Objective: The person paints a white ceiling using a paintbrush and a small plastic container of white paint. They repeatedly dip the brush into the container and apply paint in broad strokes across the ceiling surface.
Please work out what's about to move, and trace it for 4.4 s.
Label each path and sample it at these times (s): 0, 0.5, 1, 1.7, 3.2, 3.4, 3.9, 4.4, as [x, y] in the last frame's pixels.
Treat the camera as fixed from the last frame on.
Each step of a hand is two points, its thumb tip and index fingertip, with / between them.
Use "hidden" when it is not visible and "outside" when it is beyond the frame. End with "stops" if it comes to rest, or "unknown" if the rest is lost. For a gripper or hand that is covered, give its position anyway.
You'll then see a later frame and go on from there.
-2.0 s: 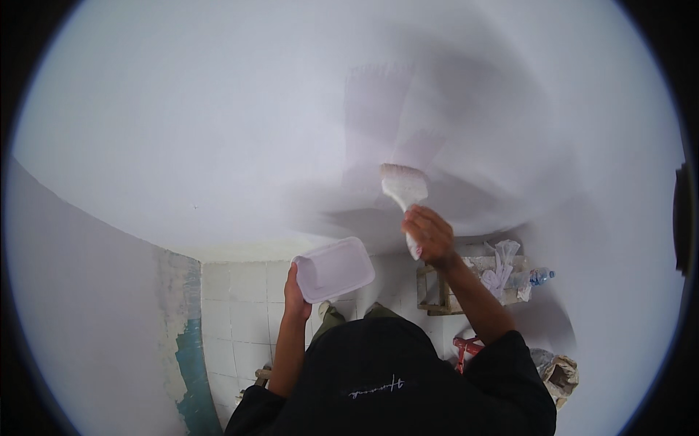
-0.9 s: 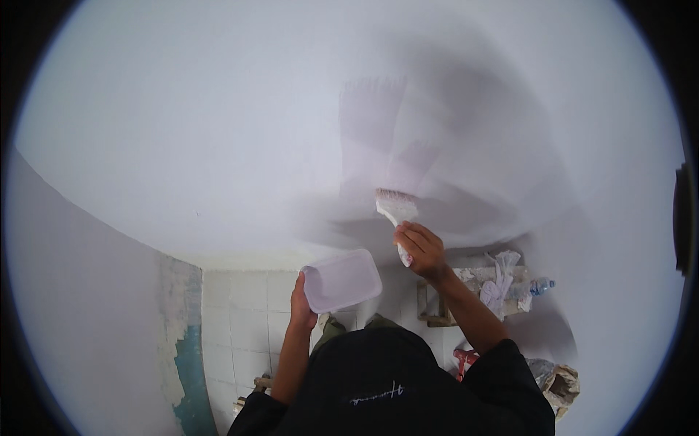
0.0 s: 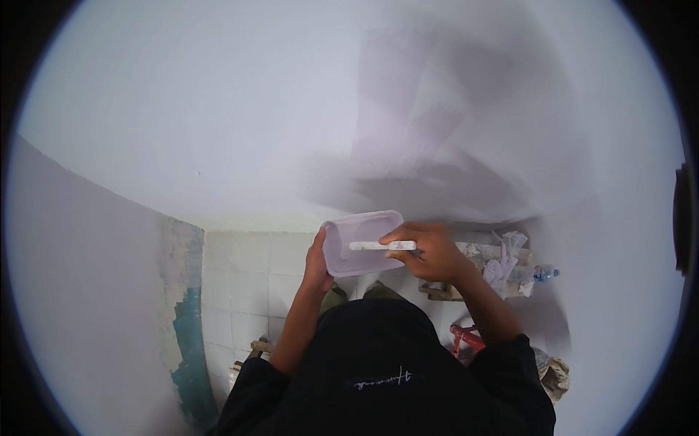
white paintbrush: [380, 246] [379, 246] [391, 229] [414, 202] [462, 95] [472, 92] [412, 163] [473, 71]
small plastic paint container: [363, 243] [368, 245] [372, 244] [367, 241] [352, 233] stops
left hand: [321, 228]/[340, 225] [326, 229]/[343, 225] [328, 227]/[346, 224] [322, 223]/[341, 217] [305, 223]/[325, 216] stops
right hand: [390, 252]/[386, 243] [384, 252]/[379, 244] [400, 235]/[397, 224] [436, 198]/[434, 187] [474, 129]/[472, 104] [462, 137]/[466, 125] [416, 193]/[412, 176] [463, 116]/[467, 100]

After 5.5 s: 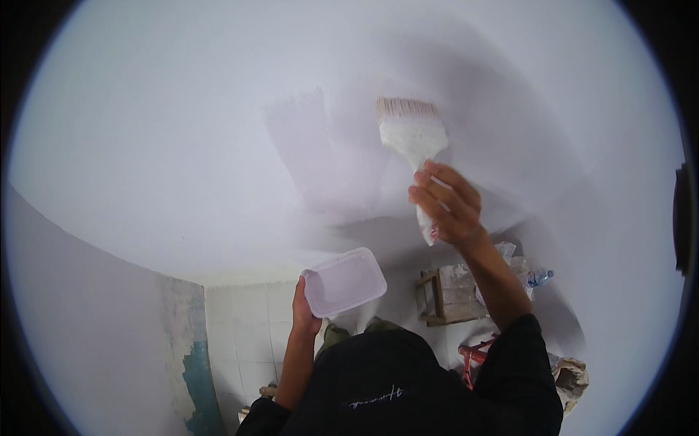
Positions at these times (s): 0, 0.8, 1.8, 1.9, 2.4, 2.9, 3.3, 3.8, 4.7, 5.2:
white paintbrush: [417, 155] [380, 204] [391, 189] [388, 201] [418, 108] [397, 199] [388, 108] [371, 170] [367, 189] [375, 183]
right hand: [414, 195]/[414, 191] [394, 217]/[381, 207] [394, 221]/[393, 217] [391, 230]/[389, 224] [437, 133]/[427, 115] [402, 222]/[401, 213] [411, 132]/[397, 110] [373, 207]/[371, 203] [372, 222]/[365, 219] [380, 211]/[379, 193]

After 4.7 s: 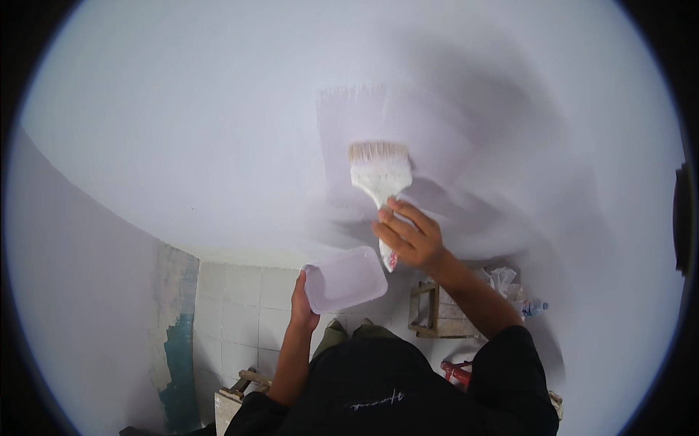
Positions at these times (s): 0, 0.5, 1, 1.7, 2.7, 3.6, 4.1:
white paintbrush: [383, 192] [392, 187] [401, 195] [383, 205] [398, 232] [407, 243] [385, 275]
right hand: [382, 226]/[376, 222] [392, 217]/[394, 198] [394, 224]/[394, 223] [391, 226]/[386, 211] [402, 253]/[396, 244] [404, 267]/[403, 260] [395, 286]/[392, 275]

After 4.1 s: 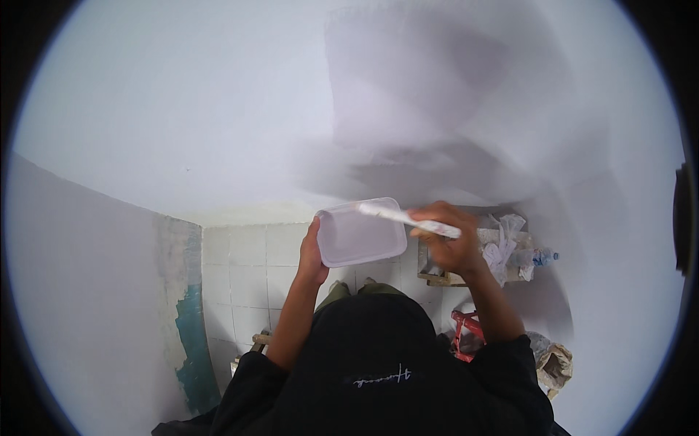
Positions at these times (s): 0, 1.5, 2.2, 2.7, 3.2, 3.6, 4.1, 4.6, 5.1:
white paintbrush: [404, 218] [407, 183] [408, 160] [384, 90] [375, 132] [447, 72] [390, 145] [421, 85] [393, 137]
small plastic paint container: [362, 232] [360, 231] [352, 224] [341, 235] [330, 239] [334, 231] stops
left hand: [315, 218]/[332, 213] [313, 219]/[332, 212] [307, 220]/[325, 210] [298, 235]/[313, 224] [288, 239]/[305, 228] [291, 233]/[308, 222] [288, 230]/[306, 221] stops
right hand: [415, 230]/[413, 218] [438, 163]/[430, 159] [426, 160]/[424, 148] [382, 128]/[380, 115] [380, 156]/[375, 145] [445, 94]/[442, 79] [398, 168]/[391, 153] [413, 121]/[413, 111] [397, 152]/[393, 144]

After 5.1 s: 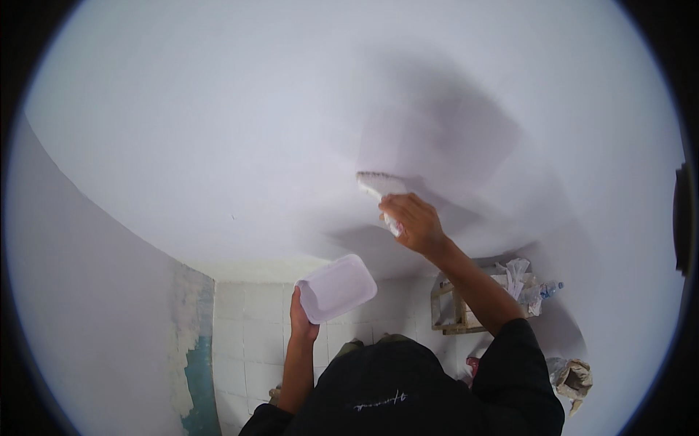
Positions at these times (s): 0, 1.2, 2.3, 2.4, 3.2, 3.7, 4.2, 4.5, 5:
white paintbrush: [384, 198] [350, 155] [394, 153] [407, 146] [378, 194] [385, 225] [395, 210] [409, 199] [380, 232]
small plastic paint container: [337, 289] [342, 288] [353, 285] [353, 286] [349, 289] stops
left hand: [295, 286]/[312, 277] [301, 289]/[318, 279] [310, 277]/[328, 270] [310, 277]/[329, 271] [307, 282]/[323, 276] [308, 290]/[324, 284] stops
right hand: [390, 212]/[384, 205] [360, 176]/[349, 163] [396, 179]/[396, 165] [398, 179]/[400, 168] [390, 205]/[380, 193] [383, 253]/[382, 246] [405, 220]/[397, 209] [405, 225]/[403, 218] [387, 254]/[378, 247]

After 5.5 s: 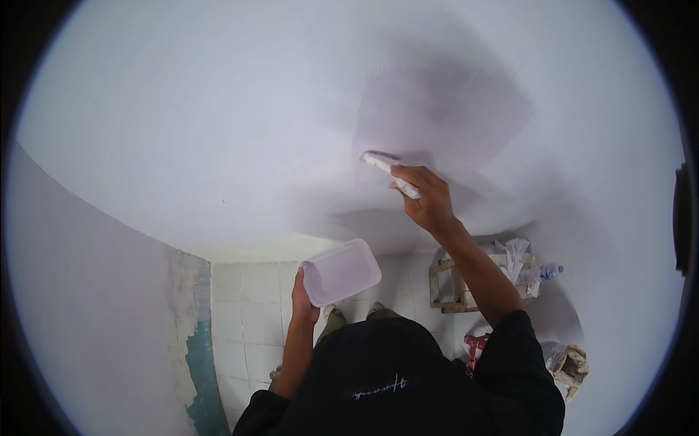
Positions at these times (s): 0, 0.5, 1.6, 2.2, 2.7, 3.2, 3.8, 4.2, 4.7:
white paintbrush: [391, 171] [380, 199] [395, 153] [358, 202] [388, 160] [359, 184] [372, 155] [366, 188] [385, 193]
right hand: [397, 184]/[396, 172] [381, 229]/[377, 217] [395, 181]/[388, 167] [369, 214]/[360, 206] [395, 173]/[393, 161] [362, 214]/[357, 202] [379, 169]/[378, 157] [370, 216]/[363, 206] [399, 204]/[389, 195]

